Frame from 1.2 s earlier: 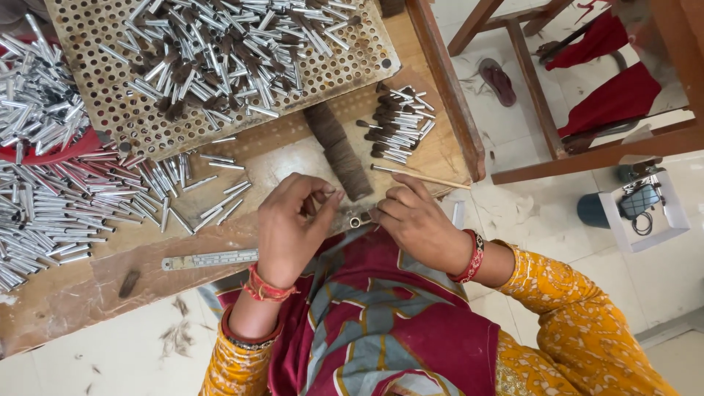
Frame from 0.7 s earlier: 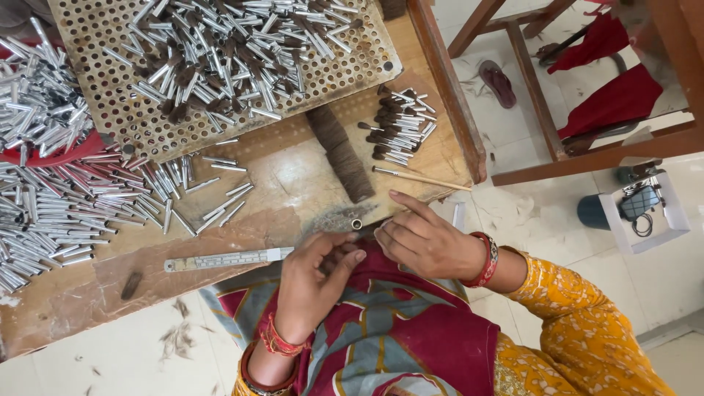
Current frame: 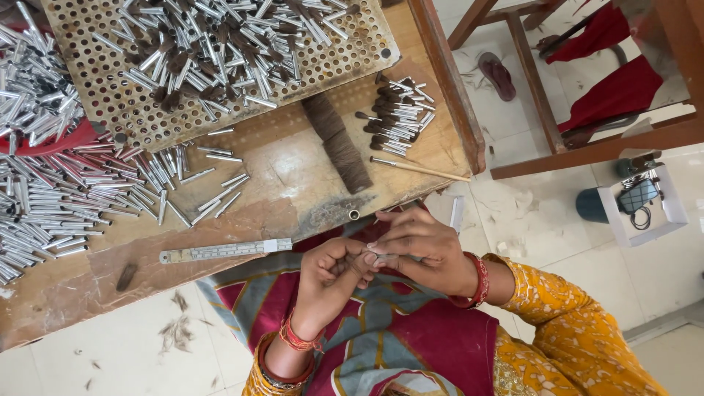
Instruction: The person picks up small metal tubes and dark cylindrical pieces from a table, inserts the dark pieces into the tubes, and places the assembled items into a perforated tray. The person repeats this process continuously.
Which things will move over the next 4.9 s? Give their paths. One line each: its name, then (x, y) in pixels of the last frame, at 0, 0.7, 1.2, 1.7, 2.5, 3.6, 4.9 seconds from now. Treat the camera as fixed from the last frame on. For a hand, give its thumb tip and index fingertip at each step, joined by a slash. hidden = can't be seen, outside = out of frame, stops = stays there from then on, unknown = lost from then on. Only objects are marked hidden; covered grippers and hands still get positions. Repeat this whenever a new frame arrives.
small brass cylindrical mould: (353, 215) (361, 220) (360, 221) (358, 230) (356, 219) (356, 219) (357, 213)
dark bristle tuft: (368, 251) (372, 219) (364, 222) hidden hidden hidden (374, 214)
left hand: (369, 256)/(372, 256) (354, 228)/(353, 212) (356, 231)/(354, 219) (357, 240)/(342, 209) (226, 221)/(217, 219) (259, 234)/(253, 217) (349, 226)/(344, 215)
right hand: (383, 264)/(376, 248) (384, 218)/(377, 215) (373, 232)/(364, 213) (375, 247)/(360, 224) (366, 228)/(358, 213) (360, 231)/(353, 214) (364, 232)/(352, 203)

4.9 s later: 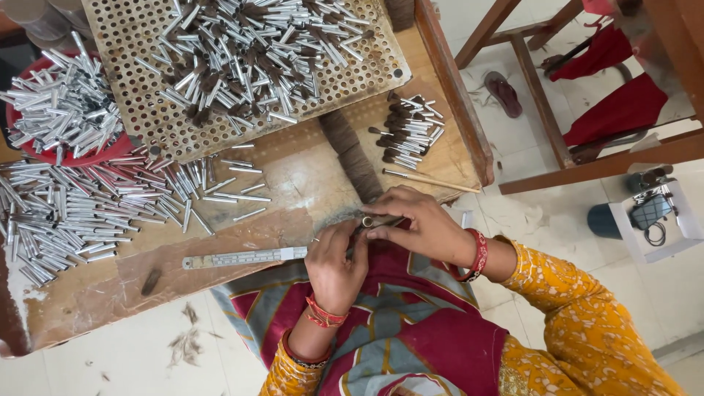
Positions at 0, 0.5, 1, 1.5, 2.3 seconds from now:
dark bristle tuft: (384, 221) (369, 221) (365, 236) (367, 239) (366, 258)
small silver metal tube: hidden hidden (374, 252) (375, 257) (369, 269)
left hand: (360, 232)/(355, 222) (365, 234)/(358, 225) (371, 254)/(383, 250) (374, 257)/(378, 256) (369, 266)/(371, 262)
right hand: (375, 238)/(363, 210) (371, 225)/(366, 218) (390, 252)/(384, 245) (392, 255)/(384, 250) (390, 273)/(375, 262)

